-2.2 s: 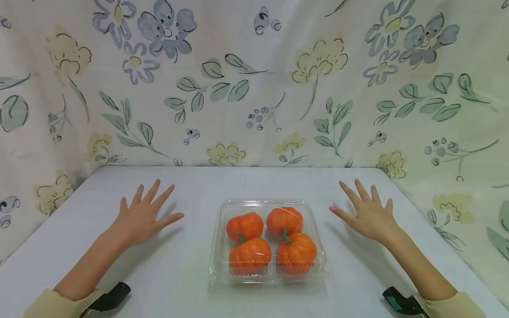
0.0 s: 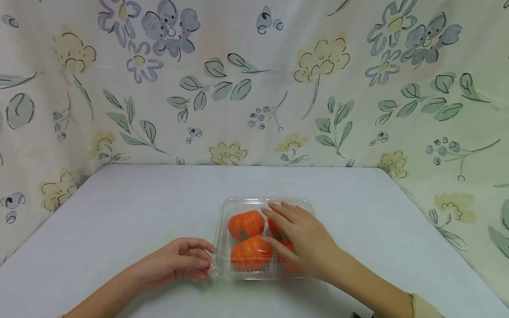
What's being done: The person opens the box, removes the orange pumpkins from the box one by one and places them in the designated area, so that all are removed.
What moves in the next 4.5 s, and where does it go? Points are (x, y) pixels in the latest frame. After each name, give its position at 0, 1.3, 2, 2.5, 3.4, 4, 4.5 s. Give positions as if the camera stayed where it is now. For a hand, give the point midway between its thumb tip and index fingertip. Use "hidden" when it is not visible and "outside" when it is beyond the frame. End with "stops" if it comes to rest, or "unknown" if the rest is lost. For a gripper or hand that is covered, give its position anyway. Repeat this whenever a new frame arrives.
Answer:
left hand: (209, 260) (211, 270) (211, 266) (212, 267) (210, 261) (216, 245) (224, 248)
right hand: (263, 225) (229, 255) (229, 251) (228, 250) (238, 253) (254, 254) (271, 247)

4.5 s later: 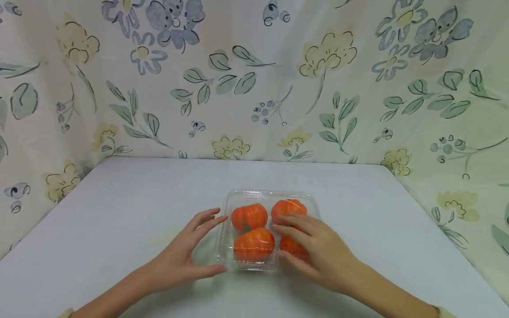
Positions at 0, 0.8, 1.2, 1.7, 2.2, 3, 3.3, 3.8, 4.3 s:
left hand: (227, 243) (256, 254) (275, 253) (294, 254) (309, 255) (319, 254) (318, 254) (315, 255) (313, 254)
right hand: (274, 242) (312, 221) (326, 215) (325, 224) (324, 240) (322, 248) (325, 252) (326, 252) unknown

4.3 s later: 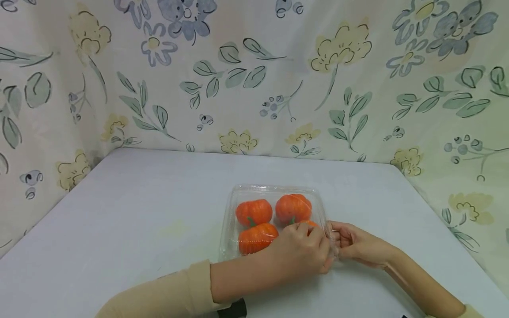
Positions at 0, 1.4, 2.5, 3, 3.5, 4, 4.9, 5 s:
left hand: (320, 252) (314, 249) (293, 237) (279, 231) (269, 223) (257, 209) (242, 188) (240, 186)

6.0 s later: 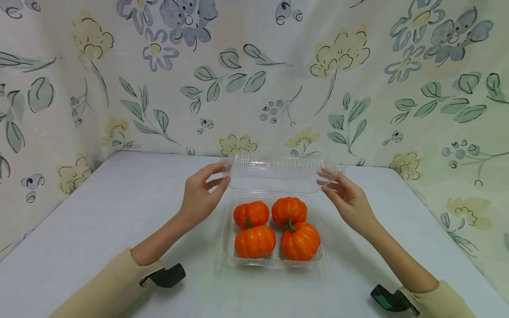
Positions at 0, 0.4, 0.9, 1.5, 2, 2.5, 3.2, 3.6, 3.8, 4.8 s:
left hand: (228, 173) (229, 165) (230, 165) (230, 167) (230, 172) (231, 176) (231, 180) (231, 180) (230, 181) (229, 189)
right hand: (322, 182) (321, 174) (318, 171) (314, 173) (312, 178) (311, 181) (309, 184) (309, 185) stops

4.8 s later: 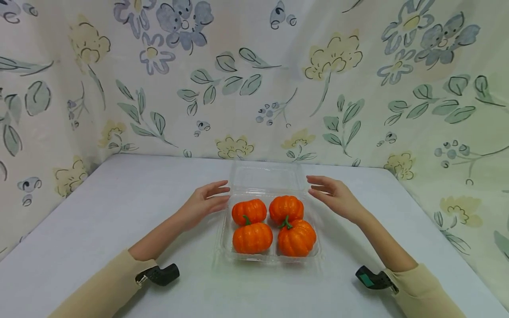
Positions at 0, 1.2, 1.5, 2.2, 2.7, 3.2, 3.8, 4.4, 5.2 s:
small orange pumpkin: (286, 210) (286, 210) (286, 210) (286, 209) (289, 205) (294, 199) (301, 194) (304, 193) (310, 191)
left hand: (226, 190) (224, 205) (223, 204) (222, 203) (223, 204) (222, 204) stops
right hand: (309, 187) (293, 201) (290, 204) (287, 207) (292, 201) (298, 194) (306, 189) (309, 189) (317, 188)

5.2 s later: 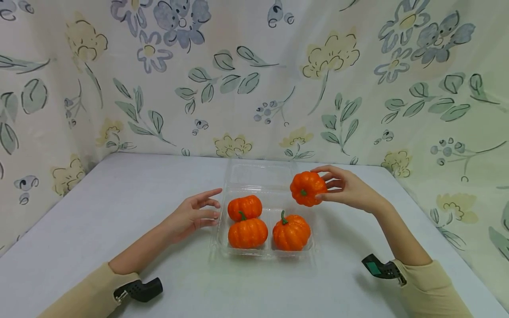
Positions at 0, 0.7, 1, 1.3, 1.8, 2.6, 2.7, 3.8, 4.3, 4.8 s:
small orange pumpkin: (308, 189) (311, 186) (312, 186) (313, 185) (308, 184) (313, 183) (315, 183) (325, 183) (325, 186) (324, 188)
right hand: (314, 186) (318, 181) (318, 180) (318, 180) (313, 183) (315, 182) (317, 182) (326, 183) stops

